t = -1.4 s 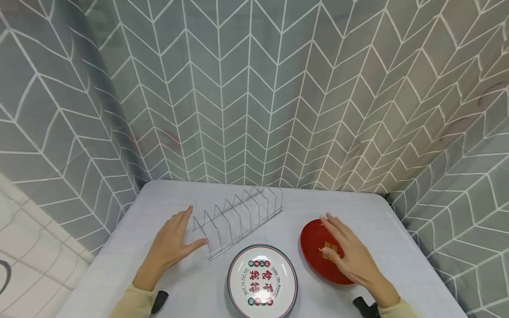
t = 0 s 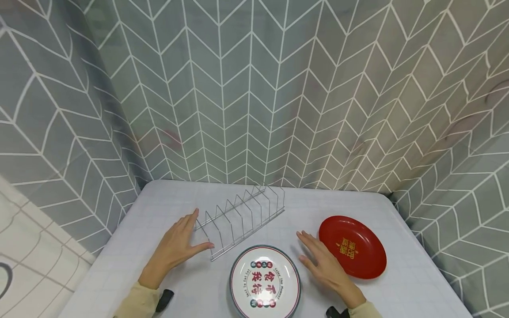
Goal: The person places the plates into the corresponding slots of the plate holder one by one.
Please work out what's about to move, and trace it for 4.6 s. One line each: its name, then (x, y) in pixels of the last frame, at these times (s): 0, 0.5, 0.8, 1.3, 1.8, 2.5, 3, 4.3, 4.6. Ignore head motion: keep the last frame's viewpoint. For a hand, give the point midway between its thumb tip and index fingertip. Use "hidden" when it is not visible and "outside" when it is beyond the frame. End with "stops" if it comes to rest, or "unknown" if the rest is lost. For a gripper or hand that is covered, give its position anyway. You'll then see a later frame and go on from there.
white plate with large red characters: (265, 284) (265, 284) (265, 283) (272, 282) (282, 280) (291, 258) (291, 238) (233, 208) (225, 210)
right hand: (298, 248) (286, 265) (286, 267) (291, 262) (301, 258) (316, 243) (318, 226) (247, 192) (234, 196)

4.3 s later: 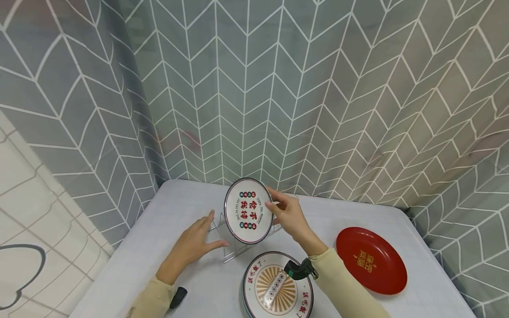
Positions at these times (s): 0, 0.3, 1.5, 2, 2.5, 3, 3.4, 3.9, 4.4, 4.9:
white plate with large red characters: (249, 211) (241, 212) (235, 220) stops
right hand: (264, 196) (251, 199) (241, 210) (241, 211) (263, 209) (280, 225) (303, 245) (301, 268) (296, 274) (301, 268)

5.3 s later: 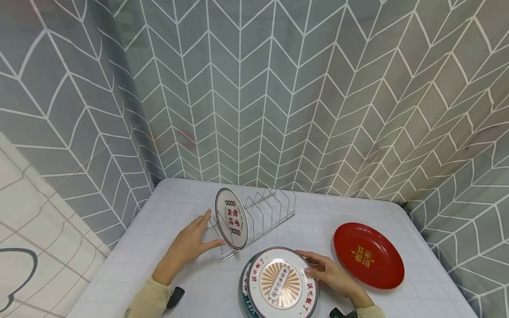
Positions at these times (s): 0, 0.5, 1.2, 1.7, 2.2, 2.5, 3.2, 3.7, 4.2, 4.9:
white plate with orange sunburst: (282, 284) (290, 282) (305, 254) (299, 229) (276, 203) (266, 198) (247, 208) stops
right hand: (300, 264) (309, 261) (330, 239) (324, 214) (298, 187) (283, 181) (255, 193) (247, 200) (248, 200) (264, 206)

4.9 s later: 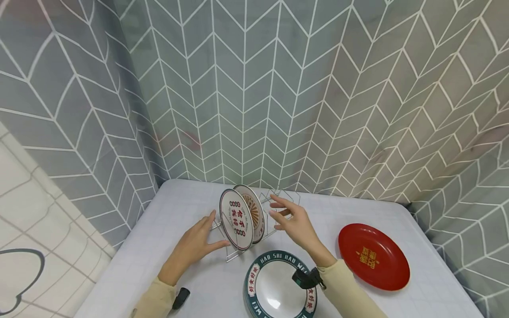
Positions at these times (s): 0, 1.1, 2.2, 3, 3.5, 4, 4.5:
plate with lettered teal rim: (281, 287) (281, 287) (293, 285) (304, 271) (308, 249) (294, 202) (276, 201)
right hand: (269, 207) (304, 269) (310, 269) (326, 251) (333, 231) (317, 185) (292, 183)

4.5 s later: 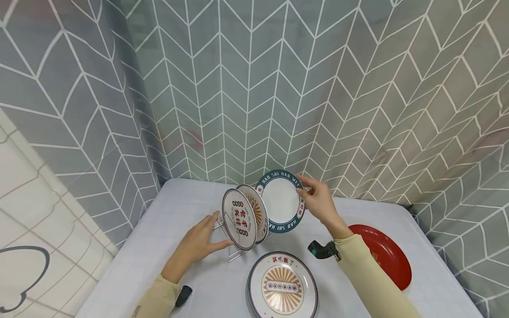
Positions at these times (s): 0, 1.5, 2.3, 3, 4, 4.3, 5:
plate with lettered teal rim: (280, 201) (265, 207) stops
white plate with orange sunburst: (282, 288) (282, 288) (282, 288) (282, 288) (291, 287) (299, 288) (315, 266)
right hand: (296, 183) (267, 194) (285, 206) (302, 234) (307, 280) (314, 275) (335, 254)

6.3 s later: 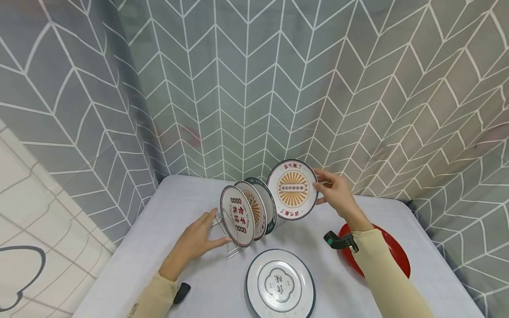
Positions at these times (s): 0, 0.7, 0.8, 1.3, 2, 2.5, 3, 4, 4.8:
white plate with orange sunburst: (293, 189) (276, 196) stops
white plate with blue flower outline: (280, 284) (280, 284) (280, 284) (280, 284) (280, 284) (280, 284) (280, 284) (298, 278) (311, 264)
right hand: (313, 177) (287, 184) (284, 186) (279, 189) (283, 198) (308, 255) (306, 267) (307, 270) (327, 249)

